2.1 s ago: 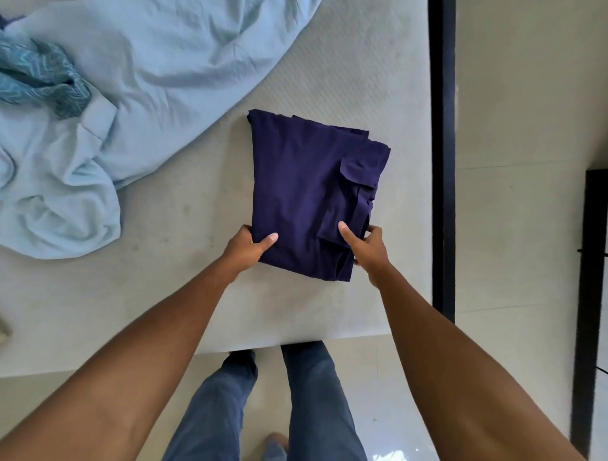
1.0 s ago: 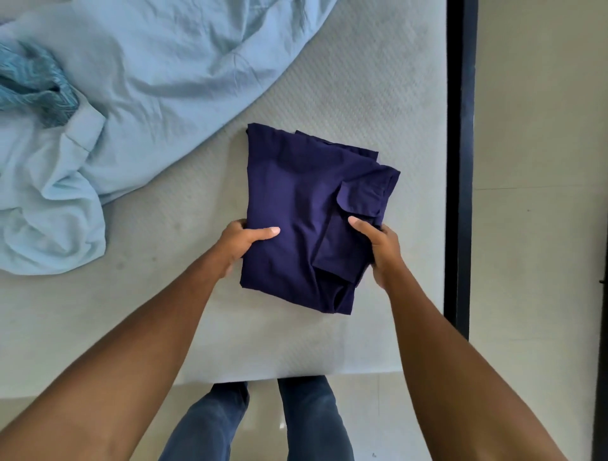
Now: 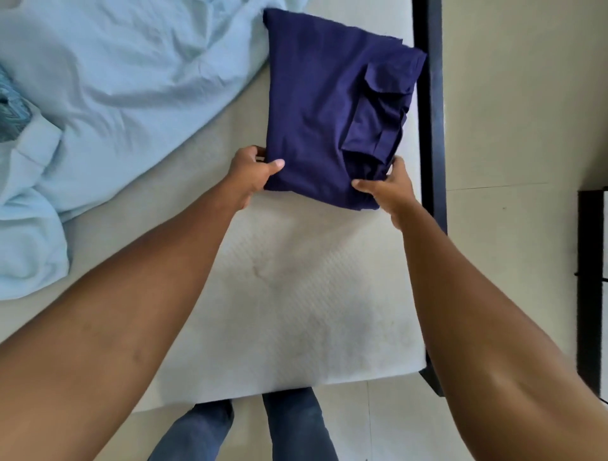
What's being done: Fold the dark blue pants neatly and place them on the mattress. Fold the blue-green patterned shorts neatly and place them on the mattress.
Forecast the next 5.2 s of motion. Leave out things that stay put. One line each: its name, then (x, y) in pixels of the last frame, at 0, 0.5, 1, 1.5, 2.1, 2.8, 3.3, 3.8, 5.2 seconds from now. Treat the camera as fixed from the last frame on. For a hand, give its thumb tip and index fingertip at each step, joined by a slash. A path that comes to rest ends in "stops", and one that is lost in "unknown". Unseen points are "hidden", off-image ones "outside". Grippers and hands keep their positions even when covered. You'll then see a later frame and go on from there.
dark blue pants: (335, 110) (336, 112) (335, 112) (336, 115) (337, 115) (336, 117) (327, 130) stops
blue-green chevron patterned shorts: (11, 109) (11, 109) (11, 109) (11, 109) (11, 109) (11, 109) (11, 109) (11, 109) outside
left hand: (282, 162)/(272, 156) (275, 181)/(261, 169) (273, 184)/(268, 186) (274, 184)/(269, 185) (271, 183)/(265, 188) (272, 179)/(261, 175) (292, 196)/(283, 154) (156, 288)/(156, 255) outside
right hand: (355, 179)/(379, 166) (388, 209)/(396, 196) (368, 204)/(371, 208) (361, 203)/(358, 211) (381, 213)/(381, 220) (387, 213)/(397, 203) (322, 203)/(344, 165) (205, 279)/(223, 250) outside

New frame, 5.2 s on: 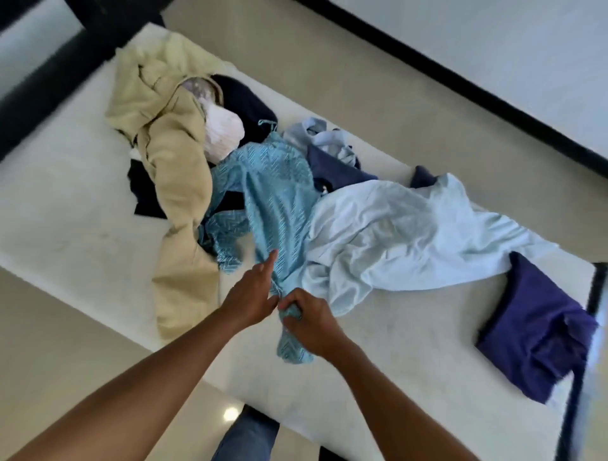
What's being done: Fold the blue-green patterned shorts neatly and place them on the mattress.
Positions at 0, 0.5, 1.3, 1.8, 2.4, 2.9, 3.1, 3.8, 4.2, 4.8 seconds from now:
blue-green chevron patterned shorts: (274, 209) (408, 273) outside outside outside outside outside outside outside (593, 361)
left hand: (283, 298)/(278, 251) (436, 344)/(431, 306) unknown
right hand: (291, 319)/(286, 313) (497, 325)/(500, 276) unknown

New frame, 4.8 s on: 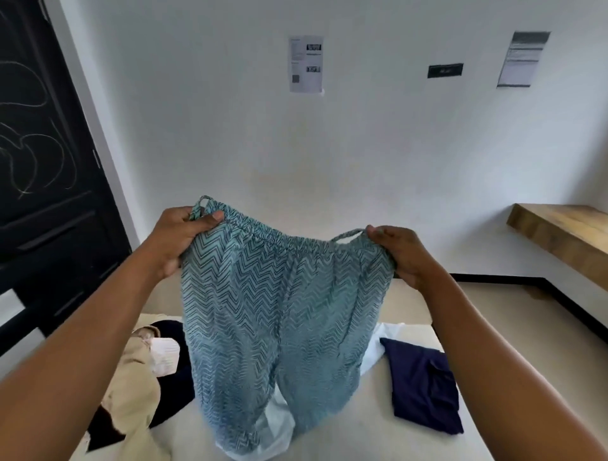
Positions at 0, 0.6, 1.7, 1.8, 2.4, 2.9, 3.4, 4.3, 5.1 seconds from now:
blue-green chevron patterned shorts: (283, 318) (280, 308) (289, 358) (290, 359) (289, 350) (283, 340) (273, 328) (326, 305) (282, 295)
left hand: (222, 219)/(221, 222) (214, 232)/(209, 235) (279, 297)/(291, 293) (269, 290)/(286, 282) (273, 291)/(267, 280) (269, 250)/(263, 236) (222, 276)/(235, 295) (281, 317)/(288, 325) (217, 302)/(212, 299)
right hand: (370, 228)/(365, 237) (343, 226)/(352, 234) (279, 287)/(283, 262) (285, 282)/(289, 262) (300, 254)/(306, 242) (331, 217)/(338, 217) (307, 197)/(308, 195) (357, 163)/(358, 168) (373, 169)/(371, 175)

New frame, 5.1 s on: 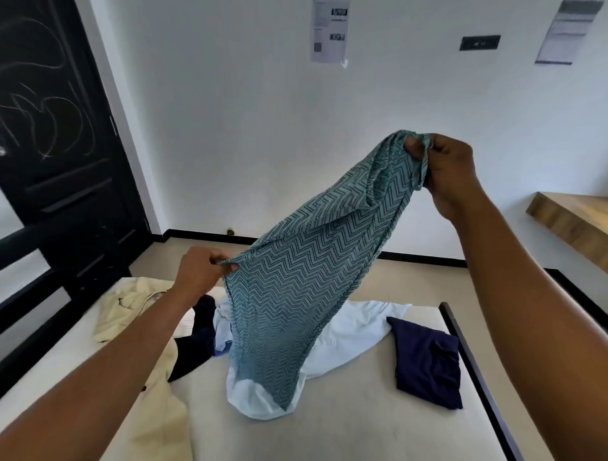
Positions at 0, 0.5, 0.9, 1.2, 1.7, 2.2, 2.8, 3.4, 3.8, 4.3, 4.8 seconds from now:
blue-green chevron patterned shorts: (304, 266) (341, 276) (276, 357) (282, 332) (286, 282) (301, 319) (311, 309) (346, 328) (375, 301) (370, 318) outside
left hand: (238, 269)/(234, 266) (248, 268)/(258, 270) (222, 278)/(232, 280) (219, 273)/(227, 274) (231, 251)/(235, 236) (247, 258)/(245, 246) (257, 270)/(255, 261) (299, 282)/(299, 274) (323, 254)/(327, 251) (317, 326)/(321, 323) outside
right hand: (406, 143)/(402, 150) (397, 102)/(364, 118) (328, 261)/(315, 278) (337, 276)/(337, 275) (356, 234)/(353, 223) (359, 258)/(354, 240) (368, 261)/(369, 255) (404, 289)/(406, 284) (417, 261)/(418, 258) (421, 341)/(416, 334) outside

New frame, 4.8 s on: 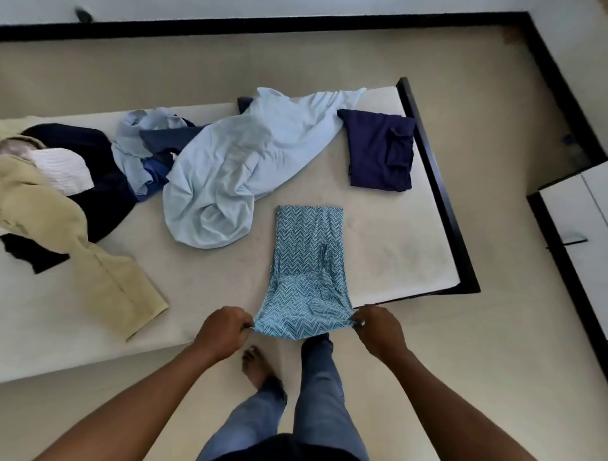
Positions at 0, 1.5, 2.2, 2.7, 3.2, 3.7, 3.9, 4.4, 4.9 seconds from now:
blue-green chevron patterned shorts: (306, 274) (306, 246) (335, 248) (373, 184) (379, 138) (376, 151) (378, 150) (386, 145) (386, 145)
left hand: (248, 330)/(252, 327) (289, 251)/(285, 251) (318, 225)/(318, 224) (368, 162)/(359, 156) (366, 150)/(357, 153) (358, 176)/(356, 178) (355, 181)/(356, 182) (325, 212)/(324, 214) (200, 256)/(204, 260)
right hand: (355, 327)/(351, 320) (325, 251)/(331, 251) (363, 240)/(362, 238) (409, 167)/(409, 163) (410, 159)/(410, 158) (413, 177)/(414, 176) (410, 186)/(415, 186) (361, 209)/(362, 208) (253, 244)/(256, 237)

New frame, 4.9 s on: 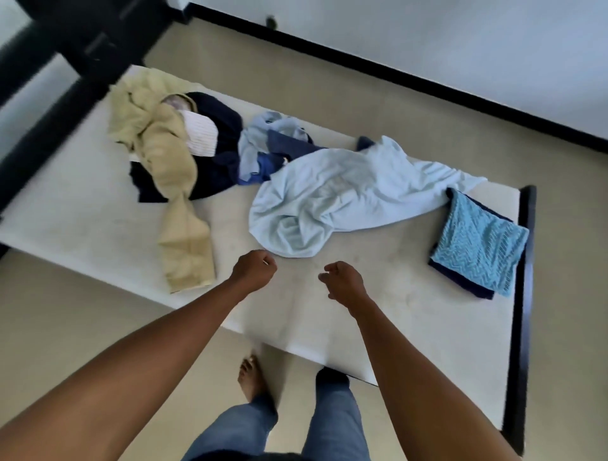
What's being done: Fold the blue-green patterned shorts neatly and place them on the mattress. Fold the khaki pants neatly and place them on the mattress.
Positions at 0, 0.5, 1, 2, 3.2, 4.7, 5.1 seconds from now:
khaki pants: (166, 162) (166, 162) (166, 162) (160, 111) (170, 154) (223, 217) (254, 256)
left hand: (269, 266)/(270, 271) (166, 256)/(170, 257) (112, 203)/(115, 203) (98, 92)/(85, 78) outside outside (256, 195)/(239, 220)
right hand: (317, 278)/(321, 273) (238, 244)/(245, 238) (172, 190)/(176, 192) outside outside (158, 106)/(169, 109) (247, 253)/(232, 229)

